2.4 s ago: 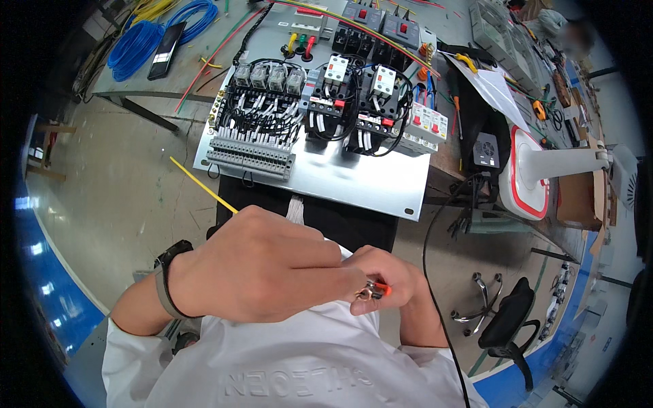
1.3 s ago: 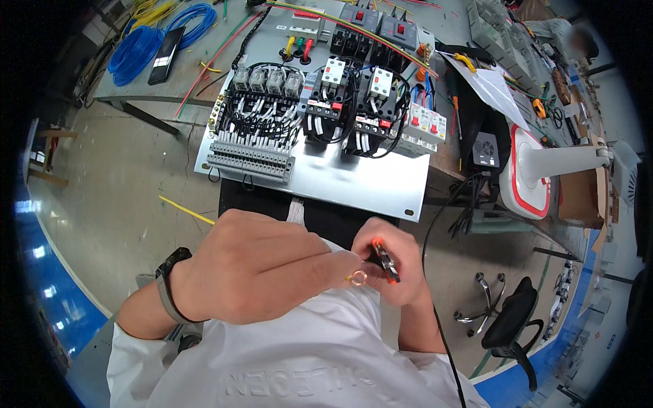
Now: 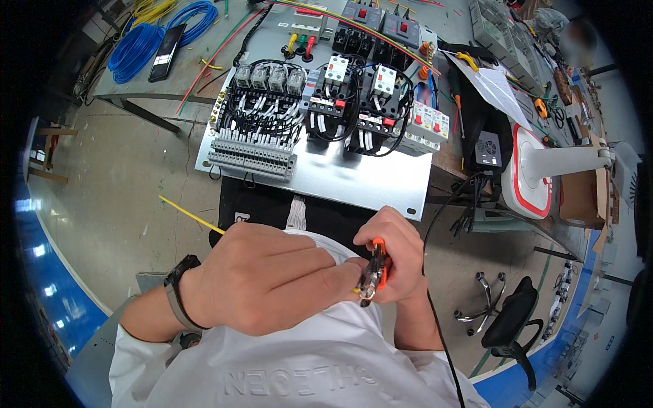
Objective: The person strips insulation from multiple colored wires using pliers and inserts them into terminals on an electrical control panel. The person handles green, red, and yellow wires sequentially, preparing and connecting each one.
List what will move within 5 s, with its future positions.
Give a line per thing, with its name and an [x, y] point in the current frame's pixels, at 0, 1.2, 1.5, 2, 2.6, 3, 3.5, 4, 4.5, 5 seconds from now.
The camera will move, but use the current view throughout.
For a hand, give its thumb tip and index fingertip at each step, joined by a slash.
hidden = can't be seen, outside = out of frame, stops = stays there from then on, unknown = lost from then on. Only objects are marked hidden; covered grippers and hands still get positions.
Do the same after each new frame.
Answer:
orange-handled wire stripping pliers: [375, 268] [377, 264] [377, 264] [384, 256] [364, 255] [356, 262] [359, 254] [372, 262] [365, 267] [370, 261]
yellow wire length: [222, 233] [218, 270] [220, 275] [202, 272] [306, 250] [276, 258] [327, 242] [223, 246] [220, 242] [213, 264]
left hand: [341, 289]/[346, 273] [338, 289]/[351, 272] [339, 290]/[352, 273] [342, 279]/[347, 267] [330, 255]/[338, 235] [324, 256]/[338, 235] [322, 254]/[322, 244] [336, 289]/[331, 279] [328, 288]/[327, 280] [327, 286]/[330, 277]
right hand: [340, 260]/[362, 245] [341, 245]/[367, 242] [339, 246]/[365, 241] [349, 259]/[365, 233] [342, 264]/[357, 251] [325, 271]/[347, 263] [333, 262]/[349, 250] [353, 270]/[358, 254] [346, 268]/[358, 260] [352, 262]/[360, 252]

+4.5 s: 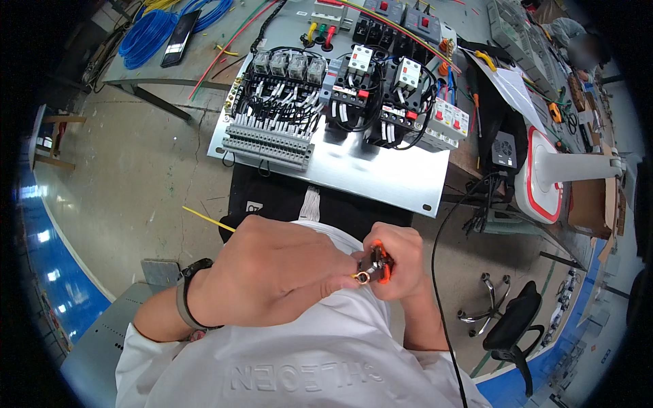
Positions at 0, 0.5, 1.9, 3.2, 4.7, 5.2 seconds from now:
orange-handled wire stripping pliers: [380, 262] [384, 256] [404, 225] [395, 185] [489, 124] [478, 134]
yellow wire length: [233, 231] [225, 253] [331, 234] [228, 255] [238, 38] [238, 38]
left hand: [345, 282]/[345, 274] [344, 280]/[348, 271] [333, 247]/[333, 238] [338, 183]/[342, 209] [285, 20]/[285, 13] [385, 31]/[387, 23]
right hand: [360, 262]/[373, 254] [366, 256]/[375, 246] [369, 231]/[362, 212] [350, 192]/[361, 184] [462, 119]/[467, 106] [454, 125]/[458, 116]

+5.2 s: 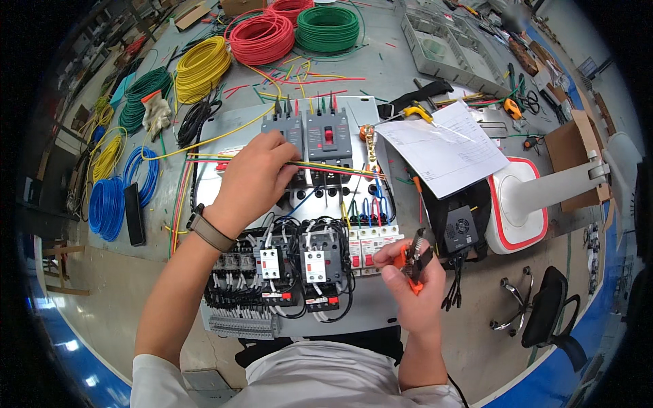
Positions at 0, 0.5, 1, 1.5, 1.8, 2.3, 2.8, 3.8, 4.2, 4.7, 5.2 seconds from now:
orange-handled wire stripping pliers: [411, 264] [414, 265] [427, 260] [449, 245] [446, 248] [410, 284] [364, 321] [357, 330] [357, 327] [353, 331] [353, 332]
yellow wire length: [291, 163] [296, 165] [252, 174] [259, 305] [268, 305] [263, 299] [290, 312] [197, 356] [214, 345] [206, 343] [208, 343]
left hand: [291, 170]/[290, 160] [288, 166]/[287, 158] [216, 203]/[219, 194] [253, 314]/[272, 298] [265, 311]/[282, 299] [265, 306]/[279, 292] [285, 329]/[296, 291] [296, 333]/[293, 324] [294, 329]/[289, 319] [290, 333]/[285, 325] [290, 336]/[285, 327]
right hand: [383, 268]/[388, 252] [385, 271]/[389, 254] [402, 266]/[401, 238] [473, 246]/[437, 224] [471, 242]/[439, 214] [428, 275]/[391, 249] [346, 328]/[342, 297] [336, 332]/[333, 309] [334, 332]/[333, 305] [332, 329]/[329, 304] [341, 330]/[330, 303]

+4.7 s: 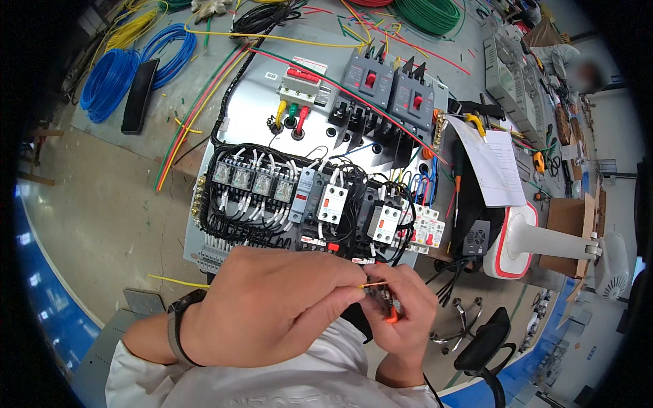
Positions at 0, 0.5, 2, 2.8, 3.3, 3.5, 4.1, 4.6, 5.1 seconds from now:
orange-handled wire stripping pliers: [386, 303] [384, 304] [345, 352] [360, 337] [361, 337] [359, 337] [400, 325] [391, 315] [387, 317]
yellow wire length: [207, 287] [208, 286] [231, 260] [230, 273] [232, 272] [233, 272] [255, 336] [243, 316] [251, 316]
left hand: [352, 295]/[352, 285] [347, 298]/[350, 288] [300, 367]/[319, 349] [326, 369]/[338, 348] [327, 367]/[336, 348] [326, 368]/[335, 349] [381, 366]/[388, 344] [374, 353]/[383, 332] [373, 360]/[385, 337]
right hand: [358, 296]/[369, 268] [365, 298]/[371, 267] [319, 359]/[309, 337] [335, 354]/[325, 324] [337, 356]/[324, 327] [335, 357]/[323, 329] [364, 306]/[382, 289] [371, 316]/[373, 295] [364, 315]/[374, 312]

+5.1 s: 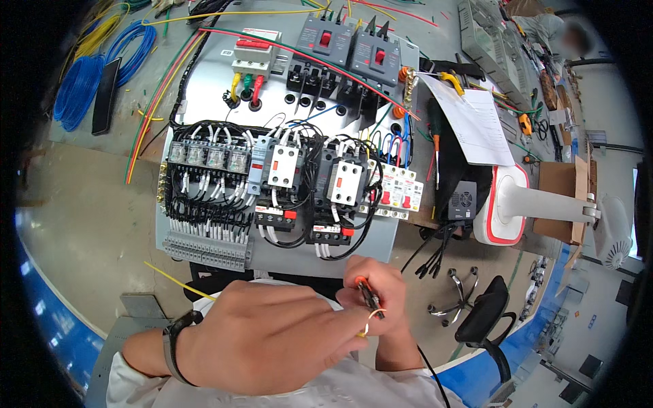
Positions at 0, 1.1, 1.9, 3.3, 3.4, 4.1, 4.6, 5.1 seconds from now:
orange-handled wire stripping pliers: [367, 293] [379, 284] [368, 294] [372, 291] [370, 291] [377, 293] [371, 295] [366, 301]
yellow wire length: [214, 300] [231, 305] [228, 285] [219, 297] [219, 299] [225, 306] [222, 299] [216, 293]
left hand: [347, 344]/[355, 317] [349, 326]/[355, 310] [348, 322]/[347, 309] [338, 311]/[344, 294] [339, 311]/[346, 294] [333, 320]/[349, 303] [337, 325]/[349, 302] [328, 320]/[341, 298]
right hand: [341, 292]/[351, 288] [344, 266]/[362, 264] [334, 288]/[349, 282] [339, 295]/[355, 271] [337, 296]/[354, 272] [344, 269]/[363, 270] [338, 301]/[348, 280] [340, 305]/[343, 290]

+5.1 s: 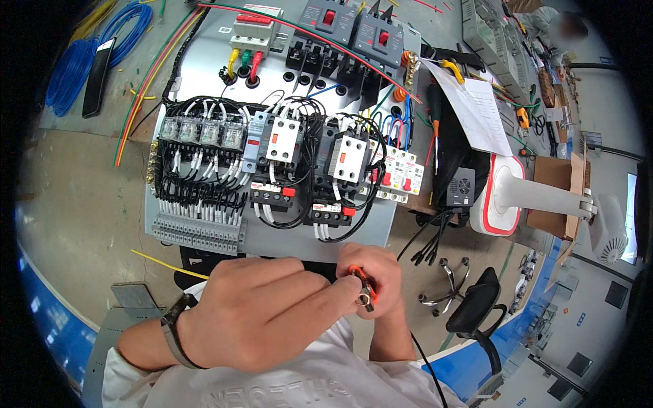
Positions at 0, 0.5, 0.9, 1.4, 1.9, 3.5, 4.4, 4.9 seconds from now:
orange-handled wire stripping pliers: [364, 287] [359, 284] [357, 281] [363, 281] [363, 289] [409, 255] [452, 211] [437, 218]
yellow wire length: [207, 278] [208, 284] [206, 286] [203, 266] [213, 269] [223, 308] [133, 98] [170, 52]
left hand: [328, 307]/[342, 282] [325, 304]/[338, 281] [323, 300]/[337, 278] [322, 303]/[327, 282] [330, 317]/[328, 295] [335, 289]/[348, 271] [113, 162]/[114, 165] [154, 78]/[150, 82]
right hand: [337, 291]/[341, 275] [327, 276]/[339, 270] [328, 270]/[337, 265] [334, 300]/[337, 259] [326, 305]/[338, 267] [367, 262]/[366, 268] [429, 204]/[421, 200] [408, 211]/[404, 206]

